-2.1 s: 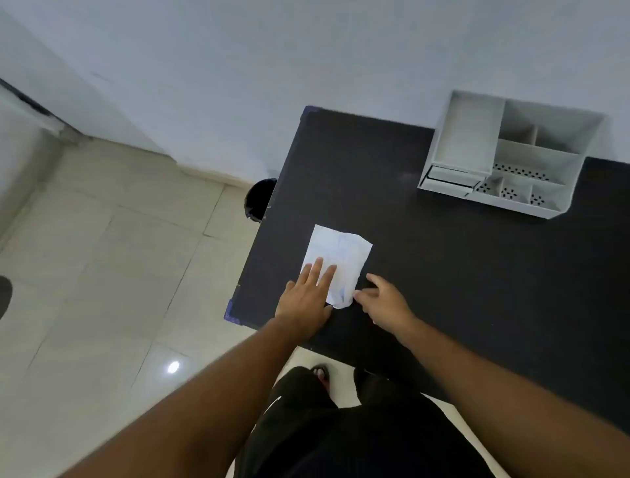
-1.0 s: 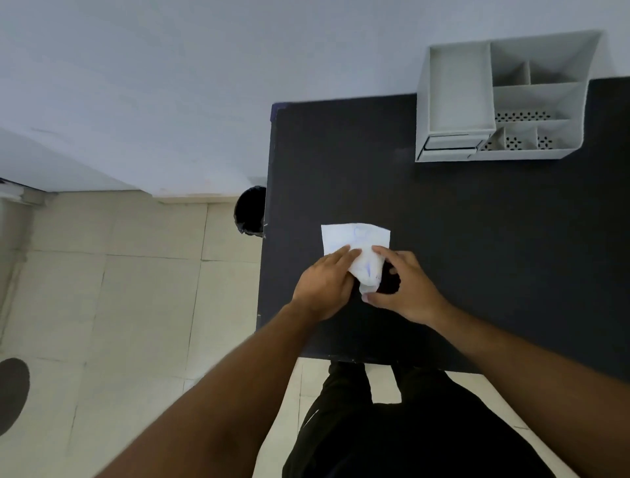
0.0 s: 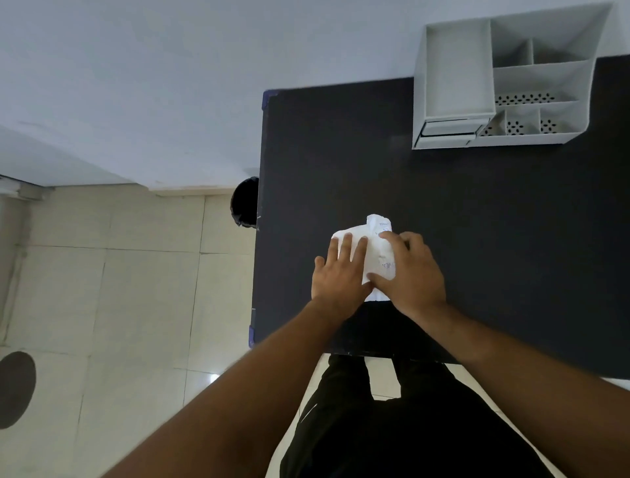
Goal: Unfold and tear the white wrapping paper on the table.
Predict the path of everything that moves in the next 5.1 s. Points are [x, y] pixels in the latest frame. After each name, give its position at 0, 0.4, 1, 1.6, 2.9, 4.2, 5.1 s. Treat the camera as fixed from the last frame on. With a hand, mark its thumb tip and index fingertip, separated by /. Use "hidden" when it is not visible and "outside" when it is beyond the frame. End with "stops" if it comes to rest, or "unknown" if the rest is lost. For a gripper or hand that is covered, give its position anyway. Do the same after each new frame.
white wrapping paper with blue print: [366, 256] [368, 256] [367, 259] [364, 259] [356, 240] [363, 175] [371, 238]
left hand: [376, 277]/[360, 236] [375, 278]/[355, 235] [375, 279]/[351, 236] [375, 280]/[349, 236] [381, 252]/[371, 245] [311, 173]/[311, 165] [325, 225]/[325, 232]
right hand: [369, 276]/[387, 237] [392, 265]/[388, 246] [389, 245]/[394, 247] [383, 242]/[383, 244] [403, 250]/[397, 252] [404, 190]/[406, 184] [400, 232]/[415, 209]

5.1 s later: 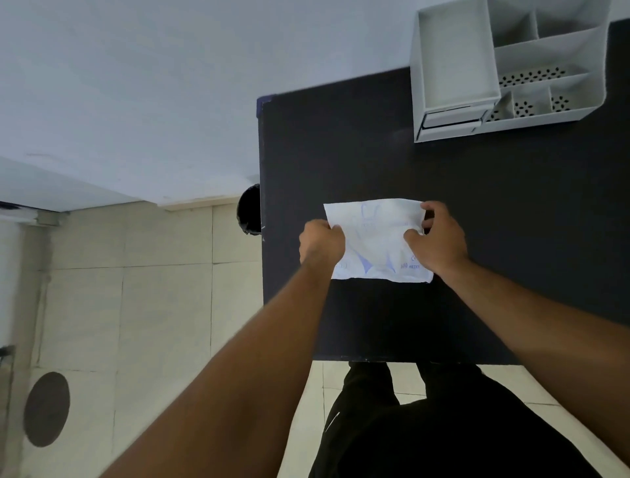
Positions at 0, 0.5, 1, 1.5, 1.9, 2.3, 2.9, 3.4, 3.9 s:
white wrapping paper with blue print: [379, 240] [375, 233] [387, 222] [399, 218] [403, 229] [393, 229] [364, 225] [356, 230] [349, 227]
white foam block: hidden hidden hidden hidden hidden hidden [428, 228] [420, 240] [403, 229]
left hand: [330, 230]/[330, 238] [328, 204]/[325, 215] [354, 200]/[348, 210] [376, 194]/[367, 207] [382, 194]/[375, 210] [377, 193]/[372, 209] [326, 197]/[322, 211] [316, 232]/[297, 210] [408, 231]/[385, 215]
right hand: [408, 232]/[422, 206] [421, 245]/[431, 229] [431, 241]/[437, 231] [430, 239]/[447, 217] [439, 244]/[450, 228] [426, 244]/[440, 219] [416, 242]/[428, 218] [433, 233]/[445, 219] [418, 232]/[418, 224]

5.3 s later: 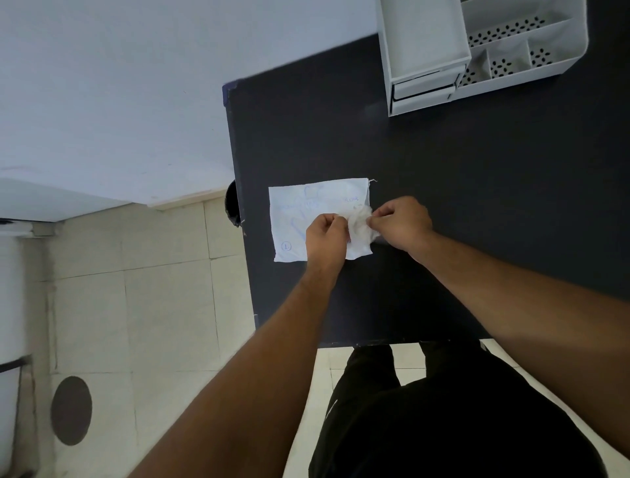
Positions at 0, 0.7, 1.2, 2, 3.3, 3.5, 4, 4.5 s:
white wrapping paper with blue print: [317, 213] [341, 203] [344, 202] [348, 205] [355, 206] [353, 207] stops
white foam block: [360, 225] [377, 207] [379, 208] [389, 203] [417, 209] [411, 211] [416, 208] [430, 205]
left hand: [339, 224]/[347, 226] [360, 215]/[350, 196] [360, 208]/[354, 193] [374, 215]/[351, 194] [381, 234]/[361, 197] [379, 234]/[360, 195] [383, 232]/[360, 193] [378, 229]/[357, 194]
right hand: [370, 218]/[371, 221] [387, 195]/[401, 186] [397, 201]/[401, 204] [409, 192]/[404, 192] [420, 203]/[431, 189] [412, 221]/[419, 199] [418, 220]/[434, 196] [437, 209]/[455, 193]

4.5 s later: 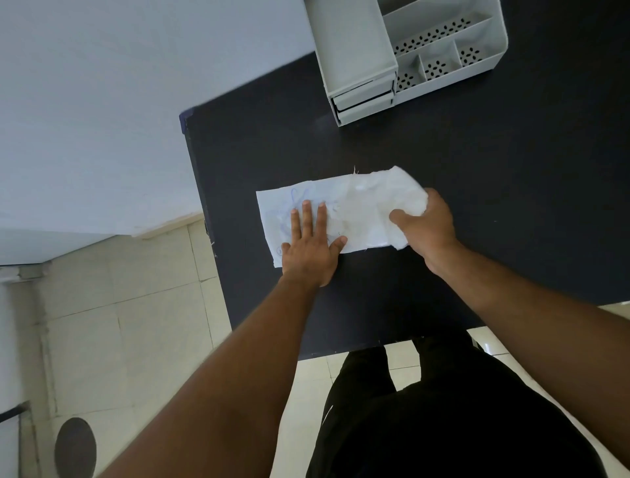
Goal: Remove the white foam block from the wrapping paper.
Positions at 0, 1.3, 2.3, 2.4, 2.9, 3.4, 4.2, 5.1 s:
white wrapping paper with blue print: [309, 217] [321, 230] stops
white foam block: [386, 207] [311, 158] [233, 162] [238, 162] [244, 165] [280, 167] [279, 152] [327, 177]
left hand: [341, 236]/[319, 204] [318, 164]/[314, 162] [242, 178]/[252, 173] [237, 177]/[258, 174] [272, 183]/[265, 166] [286, 183]/[276, 172] [304, 172]/[287, 165] [335, 197]/[321, 175]
right hand: [393, 211]/[408, 193] [340, 183]/[340, 178] [262, 197]/[265, 202] [257, 199]/[250, 188] [280, 167]/[267, 132] [295, 188]/[305, 158] [314, 181]/[310, 152] [345, 116]/[346, 114]

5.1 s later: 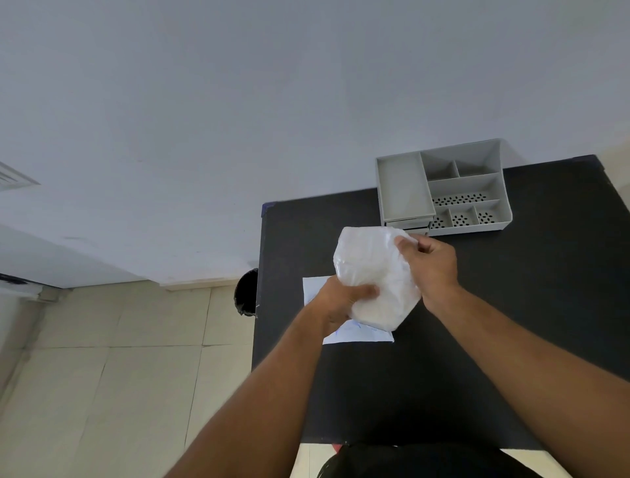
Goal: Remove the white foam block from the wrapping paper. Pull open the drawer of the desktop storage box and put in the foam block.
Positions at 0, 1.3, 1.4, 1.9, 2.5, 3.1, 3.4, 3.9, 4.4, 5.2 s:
white foam block: [377, 274] [350, 263] [343, 260] [349, 254] [359, 253] [367, 262] [368, 262] [389, 266] [420, 256] [413, 255]
grey storage box drawer: [408, 224] [408, 224] [408, 224] [409, 224] [418, 246] [420, 254] [421, 254] [424, 249] stops
left hand: [381, 290]/[371, 272] [358, 280]/[344, 269] [355, 274]/[337, 267] [359, 269]/[346, 263] [368, 269]/[358, 261] [375, 275]/[366, 267] [376, 276]/[366, 267] [392, 282]/[386, 271] [415, 265]/[388, 262] [403, 259]/[383, 247]
right hand: [399, 238]/[399, 236] [415, 256]/[407, 260] [420, 243]/[411, 246] [410, 223]/[405, 226] [418, 271]/[417, 278] [419, 288]/[418, 296] [419, 290]/[418, 296] [435, 273]/[411, 294] [442, 255]/[447, 243] [430, 250]/[435, 235]

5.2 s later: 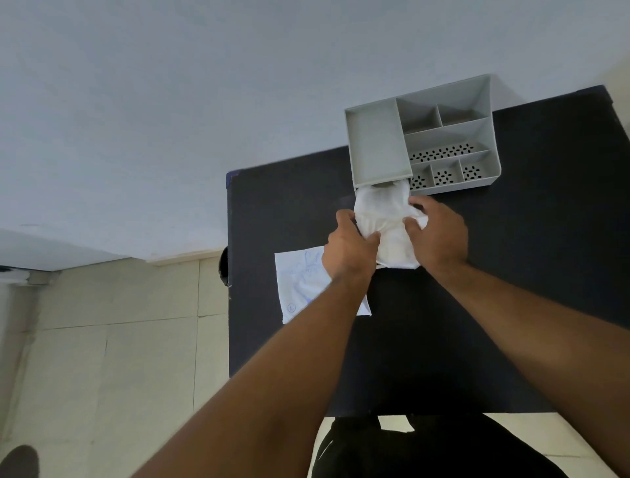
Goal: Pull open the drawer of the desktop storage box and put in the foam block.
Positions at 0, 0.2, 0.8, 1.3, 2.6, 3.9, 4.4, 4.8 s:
left hand: [376, 230]/[353, 218] [376, 229]/[355, 214] [368, 214]/[365, 222] [373, 211]/[364, 219] [390, 244]/[350, 213] [382, 237]/[363, 199] [403, 257]/[362, 197] [394, 271]/[364, 199]
right hand: [406, 217]/[412, 199] [404, 214]/[410, 199] [410, 224]/[410, 207] [403, 218]/[404, 207] [401, 244]/[405, 229] [394, 232]/[390, 195] [389, 249]/[389, 197] [389, 225]/[388, 195]

